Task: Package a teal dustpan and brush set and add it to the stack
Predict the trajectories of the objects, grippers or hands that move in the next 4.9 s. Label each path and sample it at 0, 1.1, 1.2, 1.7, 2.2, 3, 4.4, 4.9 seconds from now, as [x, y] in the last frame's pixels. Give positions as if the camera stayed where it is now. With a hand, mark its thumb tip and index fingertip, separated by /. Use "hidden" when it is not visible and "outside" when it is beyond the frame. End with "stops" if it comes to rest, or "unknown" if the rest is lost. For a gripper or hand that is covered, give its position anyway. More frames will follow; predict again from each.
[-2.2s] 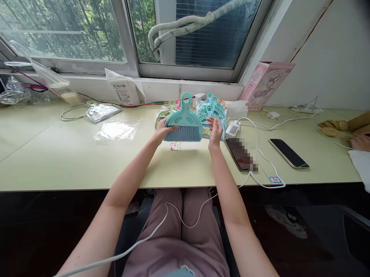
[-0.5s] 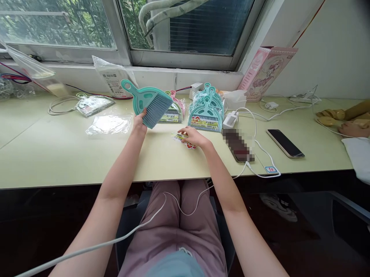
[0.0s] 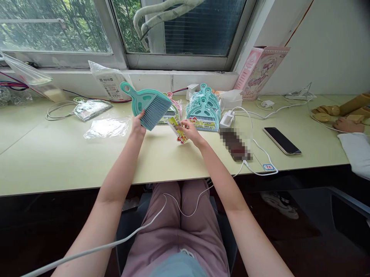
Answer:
teal dustpan and brush set: [149, 107] [174, 113] [176, 114] [178, 116] stops
yellow printed label card: [177, 130] [182, 123] [183, 123] stops
left hand: [145, 108]/[145, 107] [173, 119]/[165, 111] [175, 122]/[167, 111] [177, 127]/[170, 114] [177, 127]/[171, 115] [176, 126]/[170, 115] [176, 126]/[170, 112] [177, 127]/[172, 115]
right hand: [176, 126]/[176, 127] [184, 124]/[188, 122] [184, 124]/[188, 122] [187, 122]/[194, 119] unknown

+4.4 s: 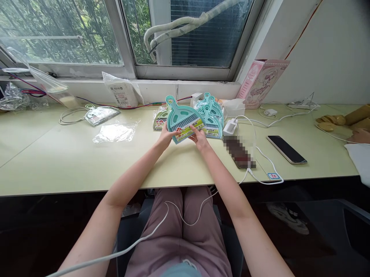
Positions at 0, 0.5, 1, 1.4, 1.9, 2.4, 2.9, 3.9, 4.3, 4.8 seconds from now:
teal dustpan and brush set: [183, 122] [184, 123] [189, 122] [189, 122] [200, 120] [192, 124] [184, 126] [179, 128] [188, 123] [187, 122]
yellow printed label card: [188, 130] [190, 131] [194, 130] [194, 129] [202, 129] [196, 130] [190, 131] [186, 134] [193, 129] [191, 128]
clear plastic bag: [116, 133] [116, 133] [116, 133] [124, 118] [167, 134] [154, 123] [154, 117] [169, 109] [182, 106] [180, 104]
left hand: [182, 133]/[175, 119] [183, 134]/[177, 122] [149, 125]/[142, 118] [132, 121]/[135, 117] [165, 128]/[162, 134] [163, 133]/[167, 127] [153, 125]/[154, 127] [167, 125]/[171, 124] [179, 125]/[171, 114] [176, 122]/[176, 128]
right hand: [190, 126]/[192, 126] [189, 129]/[192, 127] [192, 128]/[196, 127] [193, 128]/[196, 127] [200, 128]/[205, 127] [196, 128]/[200, 127] [189, 131]/[192, 129] [184, 133]/[188, 131] [191, 128]/[194, 126] [192, 127]/[195, 125]

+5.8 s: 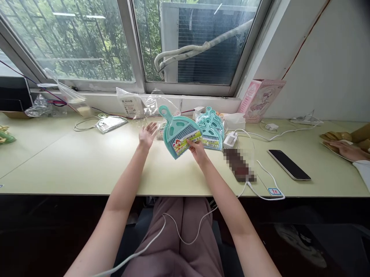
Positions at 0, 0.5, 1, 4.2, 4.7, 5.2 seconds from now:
teal dustpan and brush set: [180, 134] [171, 141] [174, 140] [176, 141] [179, 140] [178, 136]
yellow printed label card: [187, 142] [178, 147] [182, 145] [186, 145] [187, 143] [189, 140]
clear plastic bag: [153, 110] [150, 115] [147, 120] [148, 132] [161, 130] [174, 127]
right hand: [186, 138]/[188, 136] [178, 145]/[180, 142] [181, 143]/[184, 140] [183, 143]/[185, 141] stops

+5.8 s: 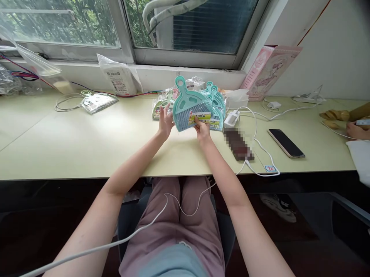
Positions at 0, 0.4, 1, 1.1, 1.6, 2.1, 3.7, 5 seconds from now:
teal dustpan and brush set: [190, 109] [188, 108] [189, 112] [190, 113] [192, 112] [186, 116] [181, 123] hidden
yellow printed label card: [198, 118] [193, 121] [195, 123] [195, 125] [198, 122] [193, 123] [188, 128] hidden
clear plastic bag: [185, 100] [185, 101] [188, 105] [188, 107] [188, 107] [182, 112] [174, 121] [180, 119]
left hand: [160, 105]/[171, 102] [184, 115]/[164, 100] [191, 124]/[169, 104] [192, 124]/[170, 104] [189, 121]/[163, 103] [190, 127]/[197, 120] [180, 121]/[183, 120] [187, 124]/[194, 117]
right hand: [194, 117]/[198, 114] [192, 120]/[196, 115] [201, 114]/[200, 115] [202, 114]/[201, 115] [202, 112]/[202, 113] [198, 112]/[196, 114] [189, 114]/[194, 125] unknown

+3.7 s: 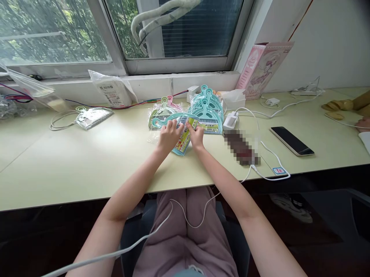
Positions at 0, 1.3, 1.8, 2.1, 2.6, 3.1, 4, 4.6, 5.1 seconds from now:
teal dustpan and brush set: [179, 131] hidden [184, 129] [182, 130] [180, 131] [182, 130] [191, 118] [195, 116] [199, 114]
yellow printed label card: [186, 135] hidden [188, 134] [189, 136] [188, 136] [189, 135] [195, 126] [198, 125] [201, 124]
clear plastic bag: [171, 129] [176, 127] [177, 126] [176, 128] [174, 128] [177, 128] [189, 113] [194, 112] [198, 112]
left hand: [177, 129]/[180, 127] [185, 131]/[191, 123] [185, 130]/[188, 125] [182, 131]/[186, 126] [182, 131]/[186, 130] [184, 131]/[188, 132] [181, 128]/[183, 118] [169, 117]/[179, 114] [189, 139]/[194, 131]

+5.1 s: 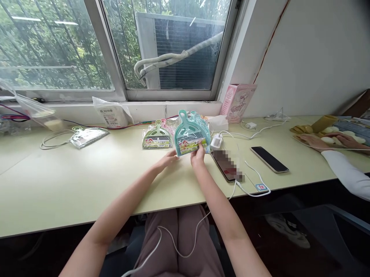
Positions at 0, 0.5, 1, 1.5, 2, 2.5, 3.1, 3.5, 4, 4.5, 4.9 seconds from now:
teal dustpan and brush set: [190, 135] [152, 161] [176, 142] [187, 139] [184, 140] [183, 141] [181, 141] [176, 140] [175, 137] stops
yellow printed label card: [191, 144] [164, 164] [182, 148] [190, 148] [188, 147] [187, 148] [184, 149] [180, 148] [179, 144] stops
clear plastic bag: [188, 134] [153, 161] [176, 142] [187, 141] [184, 142] [183, 142] [181, 142] [176, 141] stops
left hand: [180, 158]/[185, 150] [149, 141]/[167, 136] [173, 140]/[181, 141] [178, 146]/[181, 145] [171, 143]/[173, 144] [182, 154]/[177, 148] [178, 152]/[173, 146] [175, 152]/[170, 145] [173, 149]/[167, 143] [177, 149]/[168, 144] [178, 149]/[168, 146]
right hand: [200, 139]/[198, 139] [163, 149]/[165, 152] [187, 141]/[186, 141] [198, 142]/[197, 141] [196, 141]/[194, 141] [195, 142]/[194, 143] [191, 143]/[191, 144] [188, 142]/[187, 144] [182, 144]/[186, 143] stops

